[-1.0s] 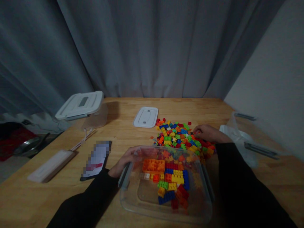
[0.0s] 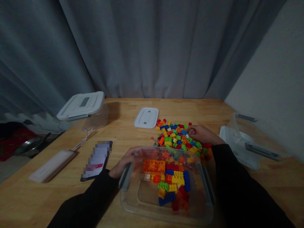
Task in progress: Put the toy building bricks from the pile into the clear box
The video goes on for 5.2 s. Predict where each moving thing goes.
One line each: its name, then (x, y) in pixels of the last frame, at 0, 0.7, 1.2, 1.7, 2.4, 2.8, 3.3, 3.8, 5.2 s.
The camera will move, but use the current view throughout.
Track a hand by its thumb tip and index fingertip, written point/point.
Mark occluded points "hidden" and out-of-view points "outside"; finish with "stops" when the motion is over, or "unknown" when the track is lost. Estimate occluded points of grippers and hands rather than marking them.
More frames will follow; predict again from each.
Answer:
small white brick: hidden hidden (188, 137) (189, 134) (162, 170) (157, 189) (158, 189) (153, 189) (153, 189)
right hand: (191, 135)/(187, 133) (192, 133)/(190, 133) (191, 135)/(187, 132) (191, 133)/(188, 129) (168, 169)/(161, 169) (160, 185)/(157, 190) (163, 185)/(160, 191) (164, 178)/(159, 177) (201, 146)/(199, 145)

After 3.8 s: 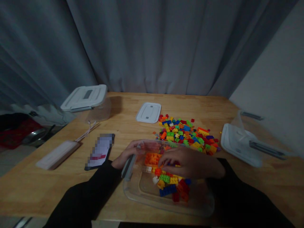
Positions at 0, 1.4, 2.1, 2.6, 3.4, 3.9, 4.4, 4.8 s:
small white brick: hidden hidden (206, 137) (165, 156) (157, 175) (149, 191) (153, 191) (153, 191)
right hand: (166, 170)/(161, 169) (202, 142)/(201, 141) (206, 138)/(203, 132) (168, 162)/(160, 156) (160, 180)/(155, 176) (162, 190)/(152, 192) (156, 192)/(151, 184) (177, 119)/(175, 116)

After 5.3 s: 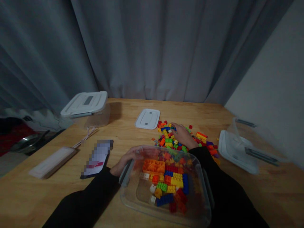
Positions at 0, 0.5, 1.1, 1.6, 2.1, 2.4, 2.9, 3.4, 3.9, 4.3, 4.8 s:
small white brick: hidden hidden hidden hidden hidden hidden (171, 133) (172, 132) (175, 127) (170, 161) (154, 191)
right hand: (172, 130)/(170, 124) (171, 132)/(169, 127) (170, 134)/(169, 127) (173, 134)/(169, 128) (173, 133)/(171, 126) (173, 133)/(171, 126) (171, 134)/(172, 133) (172, 132)/(172, 131) (176, 128)/(174, 127) (172, 162)/(171, 159) (158, 200)/(158, 196)

